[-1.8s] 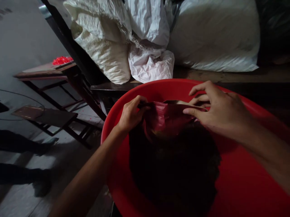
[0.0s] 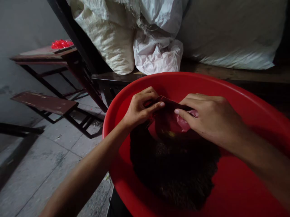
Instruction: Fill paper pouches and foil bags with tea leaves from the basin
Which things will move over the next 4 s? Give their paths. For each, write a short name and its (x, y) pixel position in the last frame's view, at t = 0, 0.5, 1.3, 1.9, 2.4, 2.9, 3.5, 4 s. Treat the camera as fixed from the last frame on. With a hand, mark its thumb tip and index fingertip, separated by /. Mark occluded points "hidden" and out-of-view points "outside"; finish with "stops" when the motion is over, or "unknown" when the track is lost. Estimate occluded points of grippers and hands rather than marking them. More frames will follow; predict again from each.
dark red foil pouch: (170, 121) (169, 122) (168, 122) (164, 122) (166, 123) (166, 123) (174, 123) (173, 123)
left hand: (168, 105)/(159, 106) (166, 105)/(167, 109) (163, 102)/(162, 106) (162, 106)/(164, 104) (159, 105)/(163, 108) (160, 105)/(165, 108) (164, 105)/(163, 109) (162, 106)/(161, 109)
right hand: (177, 108)/(178, 113) (177, 105)/(173, 111) (175, 106)/(175, 110) (173, 105)/(175, 110) (172, 107)/(171, 109) (179, 105)/(172, 109) (175, 111)/(183, 110) (185, 110)/(189, 114)

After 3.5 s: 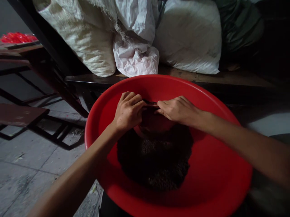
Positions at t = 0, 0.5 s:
right hand: (155, 110)/(161, 108) (162, 108)/(165, 111)

